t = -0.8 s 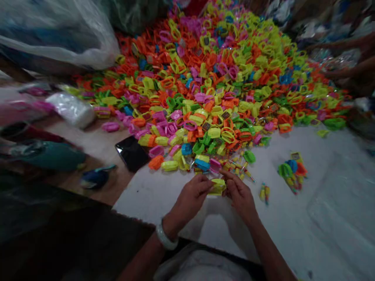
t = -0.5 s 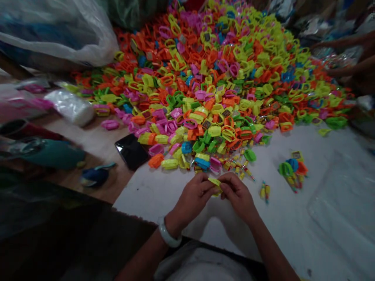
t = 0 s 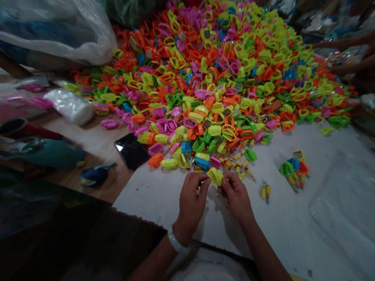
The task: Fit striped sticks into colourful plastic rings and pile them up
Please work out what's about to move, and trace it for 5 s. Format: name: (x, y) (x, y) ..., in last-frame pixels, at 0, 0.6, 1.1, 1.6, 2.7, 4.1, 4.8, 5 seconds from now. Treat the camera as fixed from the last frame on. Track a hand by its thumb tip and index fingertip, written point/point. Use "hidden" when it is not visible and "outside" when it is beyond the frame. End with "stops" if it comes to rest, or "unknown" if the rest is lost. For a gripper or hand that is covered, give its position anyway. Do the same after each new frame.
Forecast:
yellow plastic ring: (215, 176) (214, 181) (206, 176) (206, 176) (219, 182) (224, 194) stops
striped stick with shiny tip: hidden hidden hidden hidden hidden (245, 197) (237, 195) (232, 196)
left hand: (209, 180)/(210, 178) (216, 183)/(216, 185) (208, 178)/(207, 185) (208, 177)/(207, 185) (218, 183)/(219, 182) (221, 187)/(223, 189) (223, 192)/(226, 192) (222, 191)/(225, 192)
right hand: (222, 179)/(220, 181) (219, 186)/(219, 191) (213, 188)/(213, 192) (213, 187)/(217, 193) (222, 190)/(221, 194) (243, 195)/(240, 196) (236, 200)/(229, 192) (234, 204)/(226, 192)

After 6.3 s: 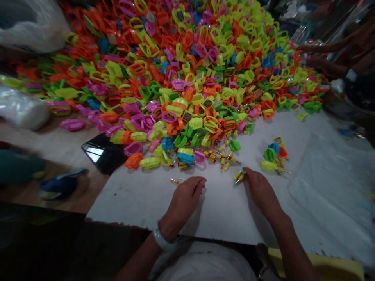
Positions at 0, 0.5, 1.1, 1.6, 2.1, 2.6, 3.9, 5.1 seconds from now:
pink plastic ring: (200, 158) (200, 158) (200, 159) (204, 178) (206, 186) (207, 192) (205, 197) (261, 167)
striped stick with teal tip: (240, 180) (240, 176) (206, 166) (213, 185) (218, 194) (221, 192) (217, 195) (270, 180)
yellow and red striped stick: (238, 176) (238, 174) (229, 181) (217, 189) (223, 197) (227, 197) (222, 199) (238, 177)
left hand: (203, 182)/(207, 182) (202, 183)/(206, 182) (188, 173)/(191, 170) (199, 169)/(205, 165) (203, 178)/(208, 180) (208, 187)/(207, 195) (206, 189)/(203, 200) (195, 172)/(197, 179)
right hand: (251, 179)/(245, 170) (239, 175)/(241, 175) (209, 169)/(205, 161) (208, 188)/(208, 189) (217, 194)/(212, 196) (216, 196)/(214, 195) (219, 199)/(211, 192) (236, 173)/(234, 170)

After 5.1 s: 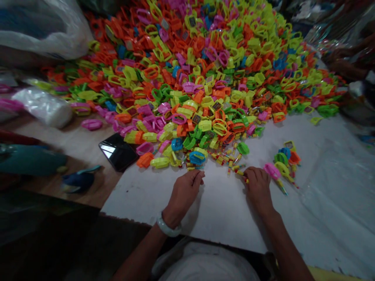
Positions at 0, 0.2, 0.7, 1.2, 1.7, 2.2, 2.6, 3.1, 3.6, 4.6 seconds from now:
blue plastic ring: (197, 158) (197, 158) (209, 168) (209, 169) (211, 177) (210, 187) (211, 189) (210, 188) (210, 196) (211, 209)
yellow and red striped stick: (246, 180) (218, 173) (219, 175) (219, 177) (223, 179) (223, 182) (222, 185) (220, 186) (219, 192) hidden
left hand: (203, 173)/(205, 180) (195, 170)/(195, 171) (199, 165)/(194, 163) (215, 177)/(212, 167) (208, 178)/(210, 166) (210, 182)/(209, 189) (212, 184)/(209, 188) (213, 185)/(209, 190) (213, 187)/(207, 197) (217, 196)/(209, 211)
right hand: (244, 176)/(242, 173) (217, 167)/(214, 160) (218, 172)/(214, 171) (214, 179)/(211, 171) (217, 183)/(217, 183) (222, 188)/(217, 180) (222, 190)/(215, 185) (223, 191)/(215, 185) (219, 198)/(216, 193) (217, 212)/(222, 203)

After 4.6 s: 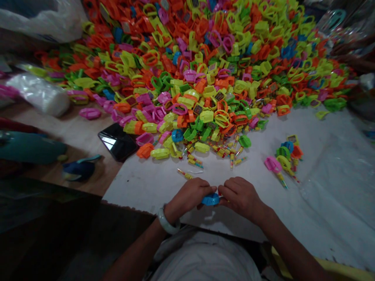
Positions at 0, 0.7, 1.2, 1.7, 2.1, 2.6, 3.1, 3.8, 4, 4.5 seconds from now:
blue plastic ring: (210, 200) (213, 196) (215, 195) (216, 197) (214, 197) (241, 179) (264, 156) stops
yellow plastic ring: (202, 147) (202, 147) (202, 147) (202, 147) (202, 147) (202, 147) (201, 146) (210, 178) (212, 180) (215, 182)
yellow and red striped stick: hidden (227, 192) (227, 193) (227, 194) (239, 189) (253, 184) (269, 171) stops
left hand: (217, 188)/(208, 202) (218, 184)/(211, 198) (219, 183)/(211, 198) (221, 185)/(213, 198) (220, 187)/(211, 201) (222, 175)/(220, 188) (194, 156)/(195, 154) (211, 173)/(209, 181) (213, 175)/(212, 181) (214, 177)/(211, 185)
right hand: (216, 203)/(221, 195) (218, 200)/(225, 190) (220, 196)/(226, 196) (220, 197)/(225, 193) (220, 198)/(225, 198) (251, 186)/(249, 180) (204, 150)/(206, 146) (224, 183)/(218, 175) (224, 182)/(221, 176) (225, 185)/(218, 177)

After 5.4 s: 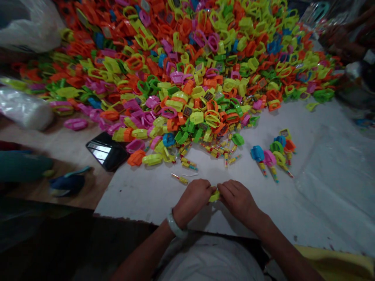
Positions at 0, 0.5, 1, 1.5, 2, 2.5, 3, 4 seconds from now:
yellow plastic ring: (214, 196) (232, 175) (276, 194) stops
green plastic ring: (237, 140) (237, 140) (237, 141) (209, 172) (210, 179) (210, 181) (210, 190) (267, 158)
yellow and red striped stick: (234, 180) (243, 178) (286, 187) stops
yellow and red striped stick: (233, 160) (233, 160) (233, 160) (235, 164) (221, 175) (219, 177) (216, 186) hidden
left hand: (213, 188)/(210, 196) (211, 173)/(213, 187) (211, 168)/(211, 165) (207, 166)/(210, 172) (208, 174)/(210, 176) (208, 175)/(209, 182) (208, 179)/(207, 191) (168, 167)/(168, 155)
right hand: (218, 196)/(217, 192) (243, 181)/(242, 176) (240, 144)/(238, 142) (234, 165)/(233, 163) (223, 178)/(218, 174) (222, 180)/(216, 175) (218, 188)/(217, 188) (233, 151)/(234, 150)

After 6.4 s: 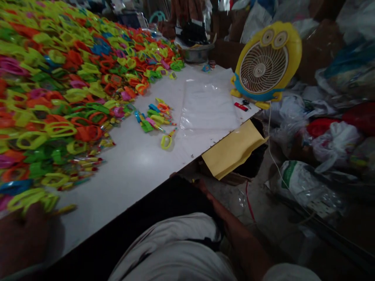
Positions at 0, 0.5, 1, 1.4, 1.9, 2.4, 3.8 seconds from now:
yellow plastic ring: (38, 200) (38, 200) (29, 219) (60, 203) (61, 214) (58, 216) (85, 143)
striped stick with shiny tip: (63, 210) (63, 210) (63, 210) (63, 210) (63, 210) (63, 210) (61, 225)
yellow and red striped stick: hidden hidden (123, 185) (29, 211) (33, 202) (38, 207) (95, 151)

